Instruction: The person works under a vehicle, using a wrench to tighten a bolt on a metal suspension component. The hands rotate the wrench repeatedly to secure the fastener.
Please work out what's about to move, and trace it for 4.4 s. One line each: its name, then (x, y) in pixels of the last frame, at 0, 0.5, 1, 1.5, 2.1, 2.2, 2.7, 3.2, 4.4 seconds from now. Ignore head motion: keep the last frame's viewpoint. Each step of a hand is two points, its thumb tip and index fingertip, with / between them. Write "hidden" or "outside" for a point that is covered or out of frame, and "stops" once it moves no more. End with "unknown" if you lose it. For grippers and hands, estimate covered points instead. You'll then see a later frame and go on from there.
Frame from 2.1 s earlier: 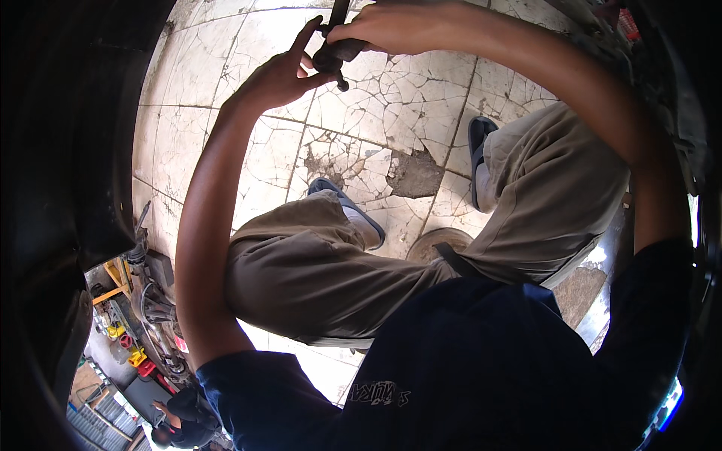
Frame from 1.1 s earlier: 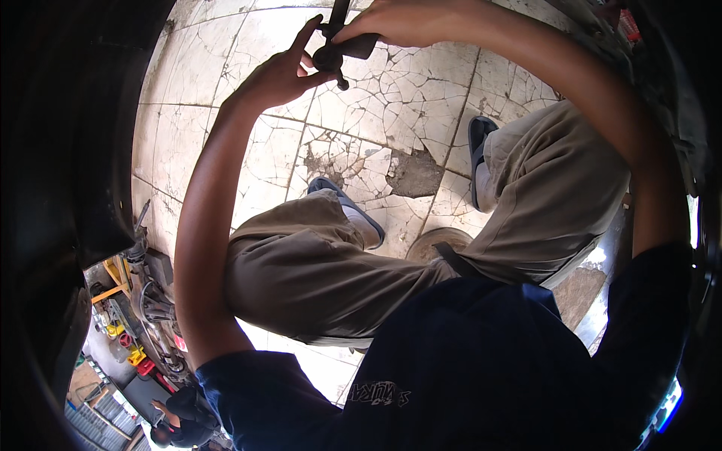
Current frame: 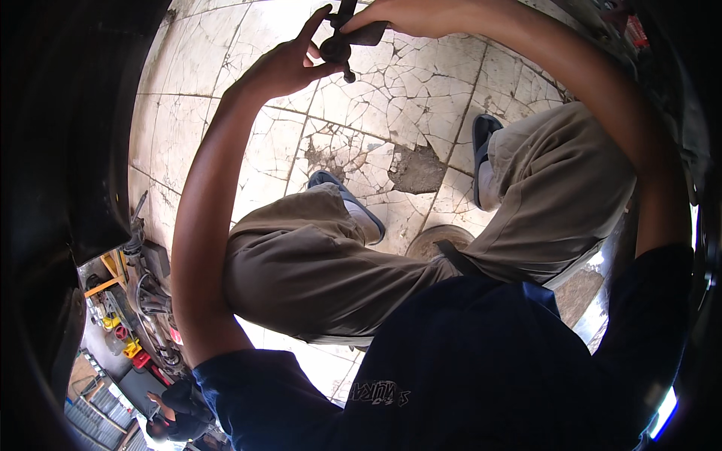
dark sandpaper piece with reddish side: (367, 34) (368, 29) (341, 9) (338, 25) (335, 43) (337, 46) (339, 45) (341, 39) (349, 33)
left hand: (339, 67)/(323, 11) (342, 67)/(324, 11) (338, 65)/(322, 11) (338, 67)/(322, 12) (344, 69)/(320, 37) (344, 70)/(318, 28) (322, 87)/(313, 56) (321, 91)/(315, 64) (345, 50)/(328, 38)
right hand: (377, 22)/(346, 28) (370, 17)/(350, 25) outside (371, 20)/(331, 14) (349, 35)/(315, 26) (352, 38)/(318, 30) (352, 34)/(318, 34) (357, 33)/(320, 31) (375, 18)/(332, 15)

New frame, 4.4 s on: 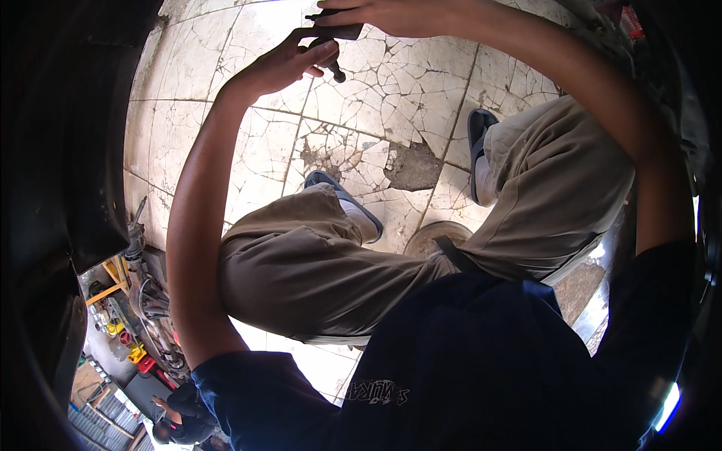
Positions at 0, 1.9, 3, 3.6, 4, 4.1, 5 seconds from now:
dark sandpaper piece with reddish side: (340, 30) (330, 67) (315, 64) (316, 69) (315, 61) stops
left hand: (336, 48)/(319, 37) (339, 70)/(335, 74) (305, 96)/(305, 85) stops
right hand: (366, 14)/(322, 13) (349, 57)/(332, 64) (338, 62)/(309, 59) (343, 62)/(345, 59) (343, 58)/(332, 49) (343, 61)/(331, 50) (344, 68)/(338, 54)

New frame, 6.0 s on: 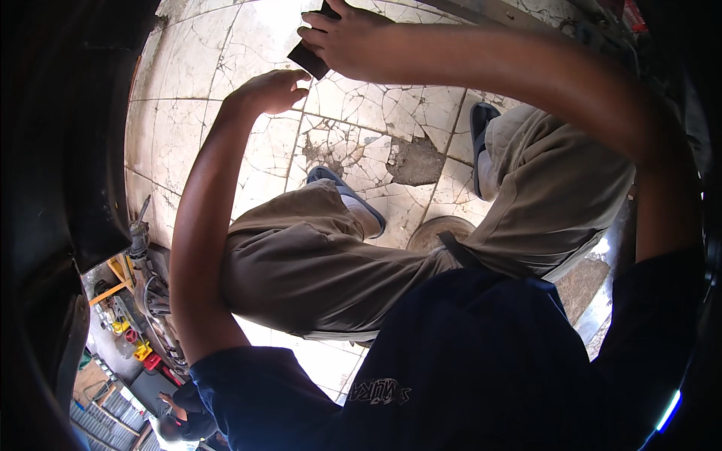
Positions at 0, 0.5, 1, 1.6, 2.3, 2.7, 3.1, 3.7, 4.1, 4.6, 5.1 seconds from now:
dark sandpaper piece with reddish side: (309, 59) (312, 55) (318, 57) (315, 57) (308, 50) (308, 58) (314, 59) (313, 49) (312, 54) (303, 40) (291, 50)
right hand: (356, 67)/(342, 51) (362, 65)/(326, 37) (361, 61)/(333, 35) (355, 63)/(318, 39) (333, 59)/(314, 37) (330, 62)/(314, 44) (340, 64)/(324, 48) (332, 52)/(320, 31) (333, 55)/(313, 37) (335, 44)/(328, 37) (316, 46)/(313, 42)

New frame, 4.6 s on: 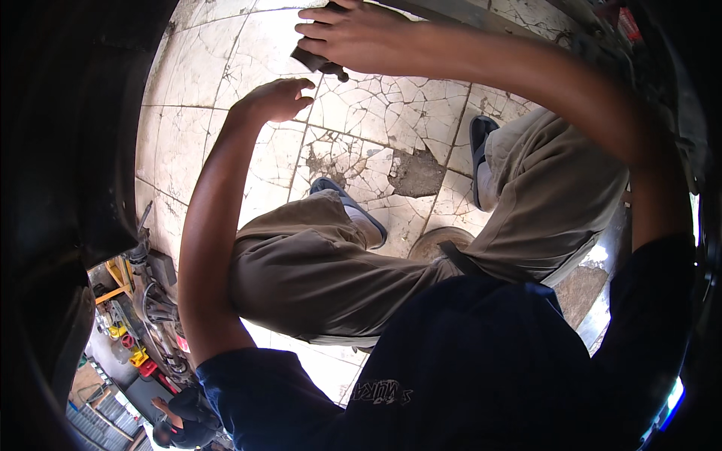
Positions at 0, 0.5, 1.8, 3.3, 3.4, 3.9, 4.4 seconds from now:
dark sandpaper piece with reddish side: (310, 55) (299, 65) (321, 84) (316, 84) stops
left hand: (310, 100)/(310, 87) (311, 99)/(312, 85) (306, 105)/(304, 93) (307, 107)/(303, 99) stops
right hand: (341, 60)/(334, 53) (323, 61)/(320, 58) (350, 76)/(325, 73) (349, 77)/(346, 77) (339, 77)/(333, 78) (349, 76)/(348, 75) (345, 72)/(346, 70)

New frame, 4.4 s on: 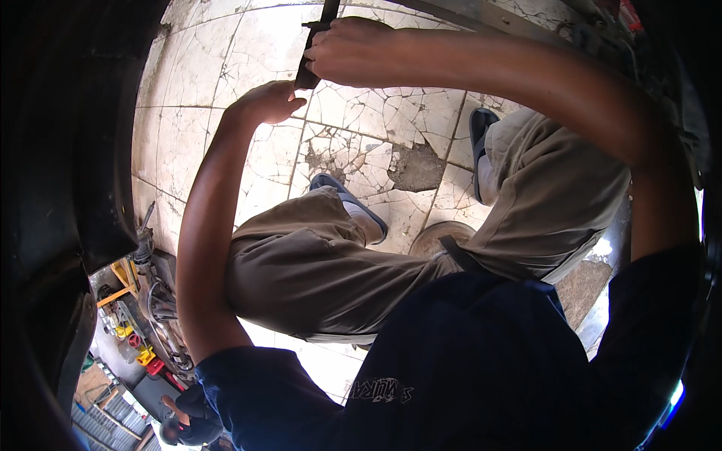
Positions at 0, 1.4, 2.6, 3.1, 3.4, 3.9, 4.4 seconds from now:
right hand: (341, 65)/(342, 63) (349, 78)/(342, 72) (352, 65)/(321, 56) (347, 70)/(315, 58) (352, 70)/(319, 56) (339, 62)/(322, 52) (342, 58)/(323, 45)

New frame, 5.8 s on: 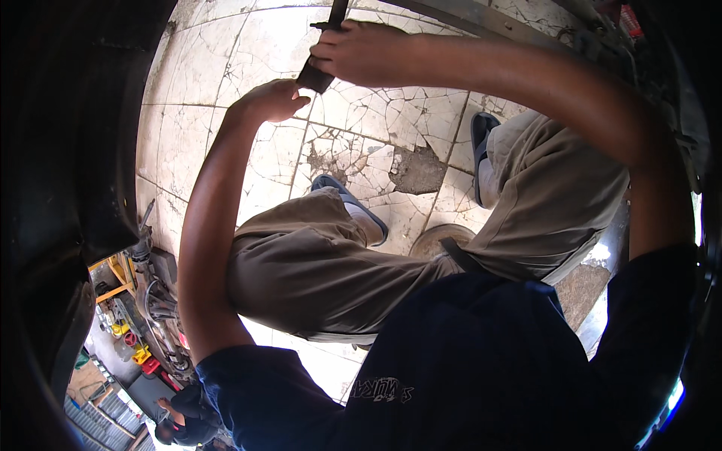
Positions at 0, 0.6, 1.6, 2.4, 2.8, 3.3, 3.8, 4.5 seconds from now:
dark sandpaper piece with reddish side: (316, 76) (315, 76) (315, 76) (311, 77) (312, 77) (311, 73) (309, 79) (307, 28)
left hand: (305, 101)/(294, 100) (306, 100)/(303, 93) (313, 97)/(303, 94) (307, 104)/(305, 92) (309, 99)/(305, 87) (308, 99)/(306, 86) (306, 99)/(305, 87) (307, 57)/(305, 53)
right hand: (348, 67)/(325, 59) (346, 68)/(329, 63) (348, 65)/(324, 60) (346, 72)/(326, 66) (344, 72)/(327, 65) (350, 65)/(324, 58) (341, 71)/(322, 64) (323, 35)/(338, 40)

